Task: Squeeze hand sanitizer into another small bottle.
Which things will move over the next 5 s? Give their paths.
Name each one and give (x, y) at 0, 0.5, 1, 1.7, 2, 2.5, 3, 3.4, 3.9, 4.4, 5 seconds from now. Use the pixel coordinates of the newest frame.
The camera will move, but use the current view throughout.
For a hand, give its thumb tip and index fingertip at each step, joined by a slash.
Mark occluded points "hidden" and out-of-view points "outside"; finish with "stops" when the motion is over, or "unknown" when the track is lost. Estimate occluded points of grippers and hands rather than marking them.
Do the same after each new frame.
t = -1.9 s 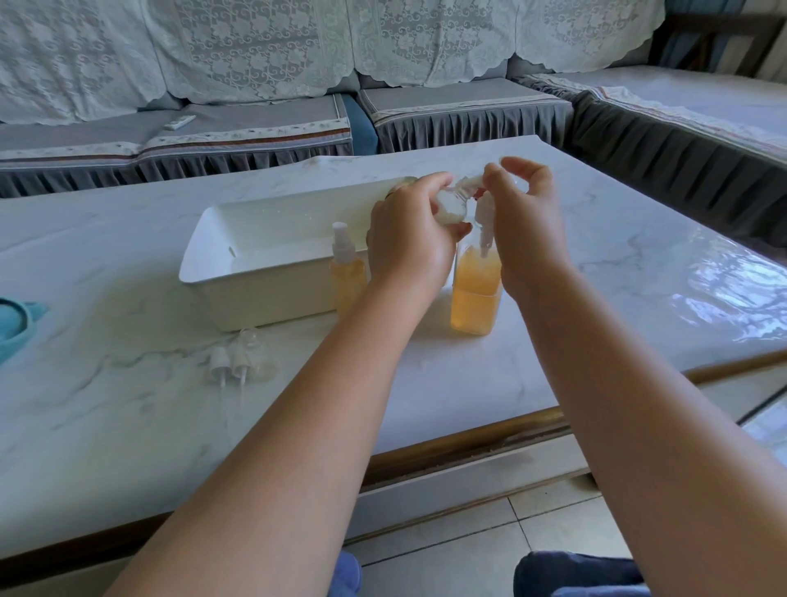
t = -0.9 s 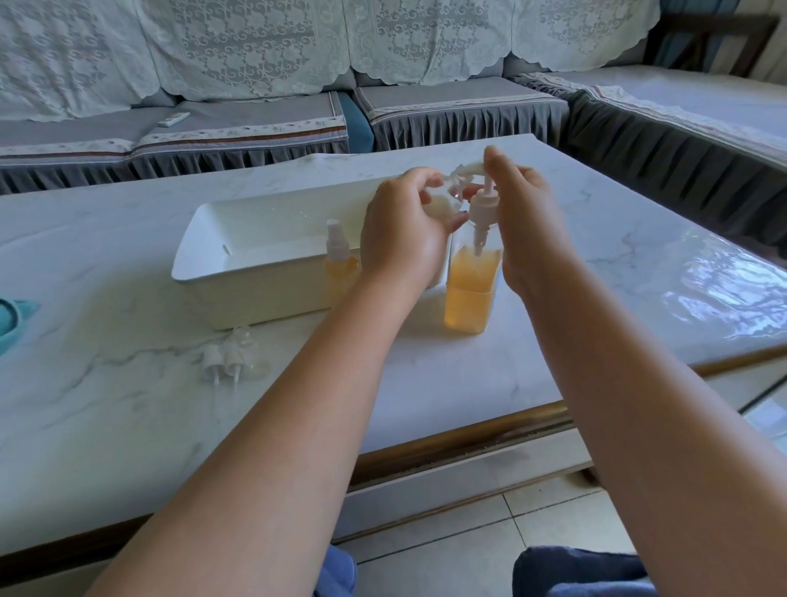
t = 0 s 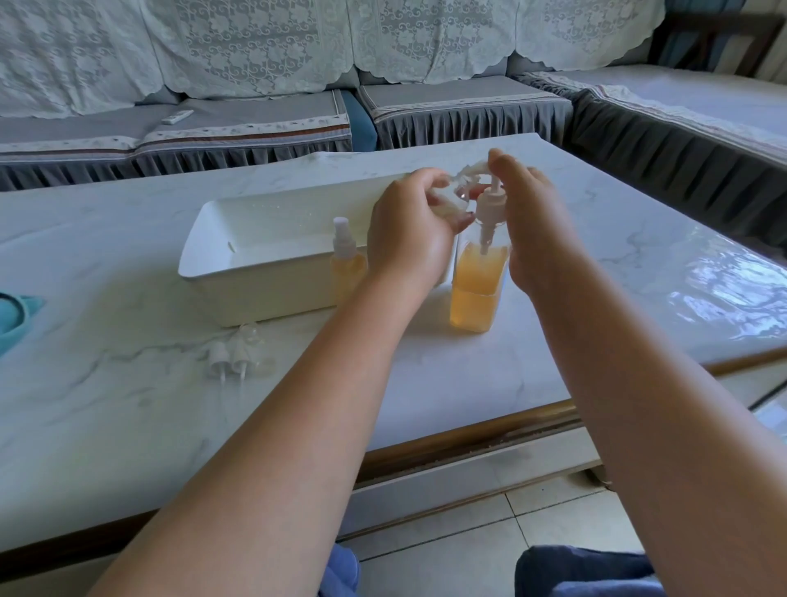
right hand: (493, 153)/(477, 171) (492, 168)/(491, 164) (501, 133)/(485, 166) (504, 138)/(492, 163) (501, 140)/(492, 161) (496, 146)/(483, 165) (489, 164)/(492, 158) (500, 141)/(483, 164) (501, 132)/(474, 176) (483, 159)/(481, 177) (482, 160)/(489, 174)

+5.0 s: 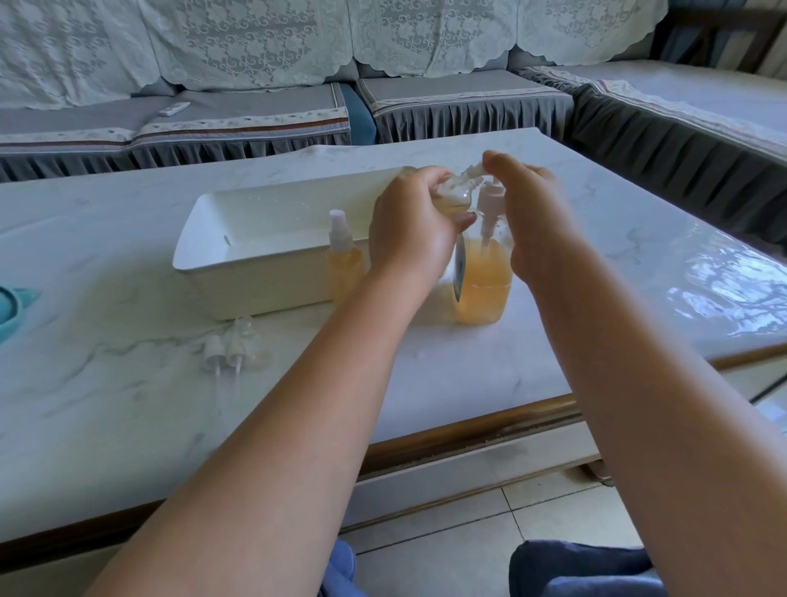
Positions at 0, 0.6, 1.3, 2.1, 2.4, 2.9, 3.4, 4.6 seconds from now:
left hand: (471, 212)/(453, 173) (473, 203)/(448, 157) (475, 203)/(451, 157) (473, 200)/(450, 157) (473, 207)/(450, 164) (472, 202)/(450, 158) (469, 212)/(452, 170) (471, 202)/(451, 160)
right hand: (481, 153)/(488, 167) (484, 126)/(467, 170) (483, 132)/(472, 173) (482, 130)/(467, 171) (483, 142)/(471, 170) (490, 129)/(475, 171) (480, 151)/(477, 170) (485, 136)/(471, 167)

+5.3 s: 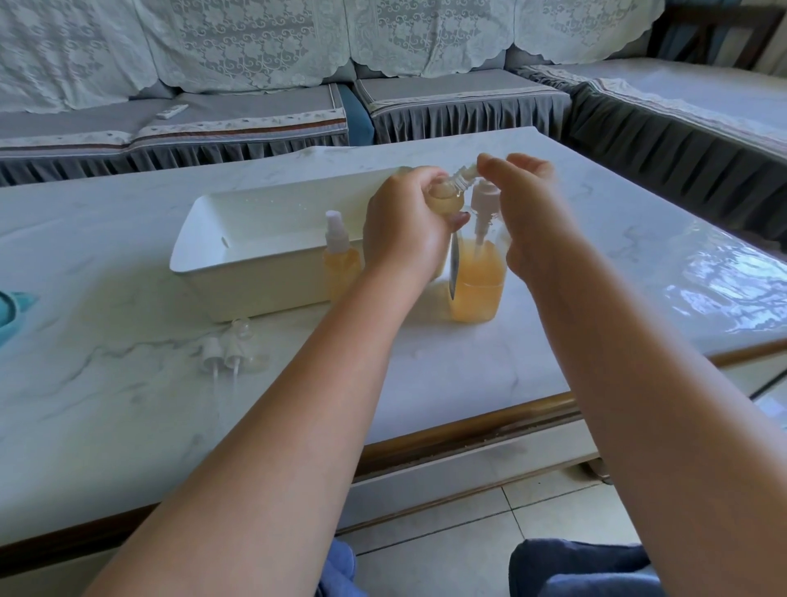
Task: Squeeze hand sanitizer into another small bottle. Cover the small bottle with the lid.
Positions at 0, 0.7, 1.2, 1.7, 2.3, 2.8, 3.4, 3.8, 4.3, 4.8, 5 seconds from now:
small clear spray bottle: (443, 198) (443, 200) (443, 190) (442, 195) (443, 197) (443, 190) (445, 189) (443, 191) (445, 195) (398, 202) (358, 195)
left hand: (464, 210)/(448, 172) (464, 212)/(445, 170) (470, 199)/(447, 160) (467, 206)/(450, 172) (468, 207)/(451, 172) (472, 199)/(449, 161) (475, 200)/(447, 161) (470, 202)/(449, 168) (475, 200)/(449, 176) (436, 199)/(398, 180) (400, 190)/(356, 177)
right hand: (480, 158)/(499, 162) (472, 153)/(497, 166) (486, 129)/(469, 174) (476, 151)/(473, 170) (476, 155)/(475, 174) (475, 127)/(462, 174) (478, 140)/(471, 172) (479, 138)/(470, 168) (482, 127)/(467, 172) (462, 151)/(503, 128) (462, 164)/(492, 122)

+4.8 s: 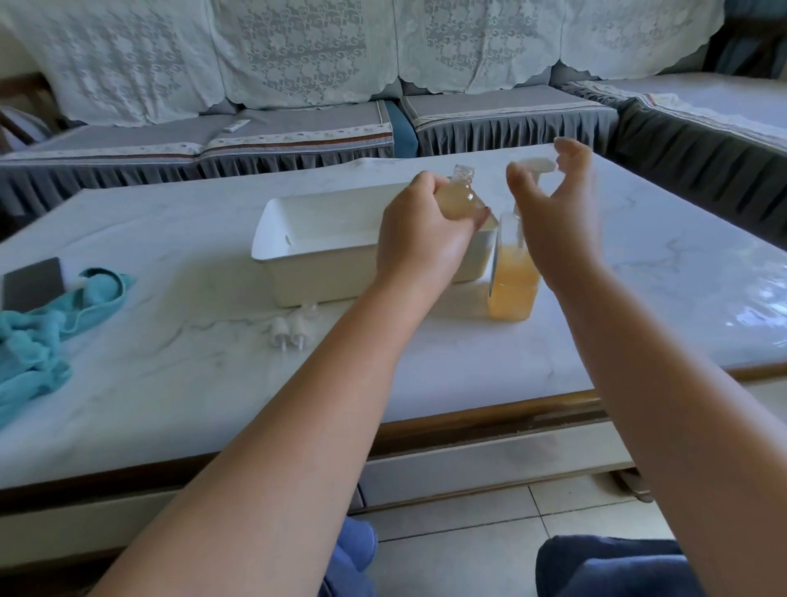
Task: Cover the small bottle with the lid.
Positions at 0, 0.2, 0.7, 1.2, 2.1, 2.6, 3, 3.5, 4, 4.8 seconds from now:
small clear spray bottle: (453, 204) (420, 197) (312, 198) (231, 226) (225, 253) (219, 252) (261, 247) (328, 295) (347, 288) (410, 301)
white spray cap with tube: (299, 331) (299, 331) (299, 331) (299, 331) hidden hidden (318, 223) (427, 139) (381, 207) (429, 240)
left hand: (487, 202)/(453, 186) (456, 193)/(419, 182) (348, 192)/(311, 180) (258, 211)/(222, 199) (249, 241)/(211, 232) (242, 238)/(204, 230) (290, 237)/(256, 228) (366, 299)/(343, 262) (384, 284)/(362, 252) (445, 299)/(426, 273)
right hand: (512, 161)/(550, 142) (512, 173)/(540, 137) (368, 230)/(359, 194) (291, 297)/(290, 266) (269, 307)/(273, 284) (273, 330)/(268, 312) (312, 223)/(325, 201) (418, 143)/(436, 115) (367, 210)/(381, 182) (410, 243)/(417, 247)

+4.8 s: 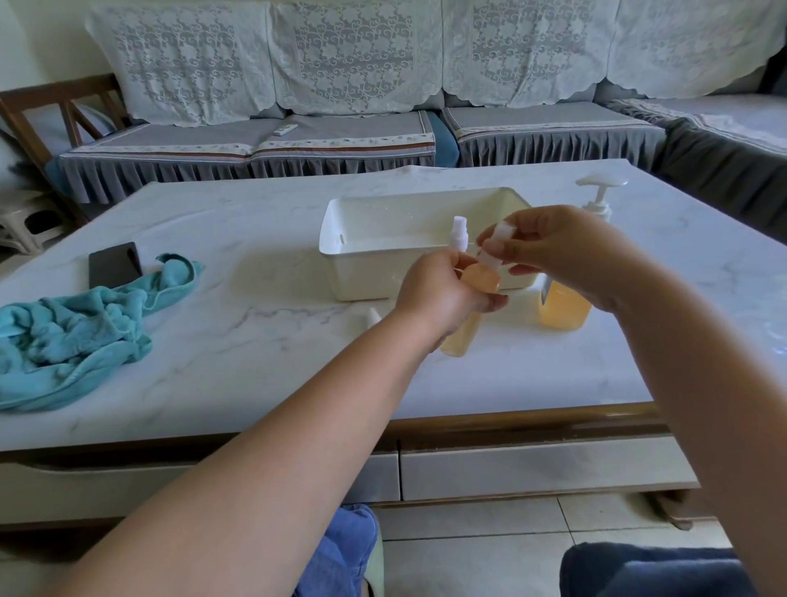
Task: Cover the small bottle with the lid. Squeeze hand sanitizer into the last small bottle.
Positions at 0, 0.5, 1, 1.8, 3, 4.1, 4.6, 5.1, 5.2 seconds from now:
small clear spray bottle: (472, 302) (514, 299) (523, 296) (528, 289) (493, 277) (486, 268) hidden hidden hidden
white spray cap with tube: (496, 245) (537, 247) (542, 250) (543, 248) (504, 228) (495, 224) hidden hidden hidden
small clear spray bottle: hidden (399, 292) (399, 292) (399, 292) hidden (400, 284) (510, 225) (555, 206) (553, 203)
hand sanitizer pump bottle: (572, 281) (572, 281) (572, 281) (572, 281) (572, 281) (572, 281) (572, 281) (583, 266) (582, 266)
left hand: (508, 302)/(489, 276) (546, 301)/(518, 276) (554, 294)/(525, 270) (558, 287)/(525, 262) (467, 285)/(464, 287) (411, 290)/(399, 287) (531, 226)/(507, 223) (556, 201)/(549, 182) (558, 201)/(547, 182)
right hand: (480, 247)/(483, 251) (510, 255)/(544, 259) (535, 263)/(534, 228) (536, 262)/(533, 223) (502, 235)/(500, 212) (522, 223)/(526, 190) (578, 202)/(567, 177) (599, 210)/(595, 171) (595, 211)/(590, 173)

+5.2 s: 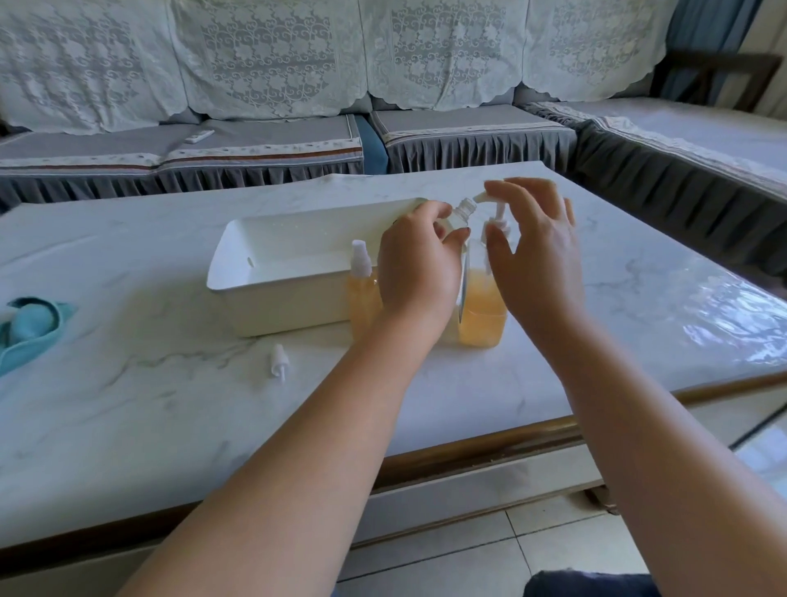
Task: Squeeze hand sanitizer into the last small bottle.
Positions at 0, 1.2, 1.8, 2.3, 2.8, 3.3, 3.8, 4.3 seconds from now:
right hand: (496, 228)/(488, 188) (501, 239)/(491, 190) (490, 238)/(487, 188) (478, 251)/(485, 200) (491, 235)/(492, 187) (488, 235)/(490, 185) (484, 239)/(487, 189) (481, 237)/(490, 184)

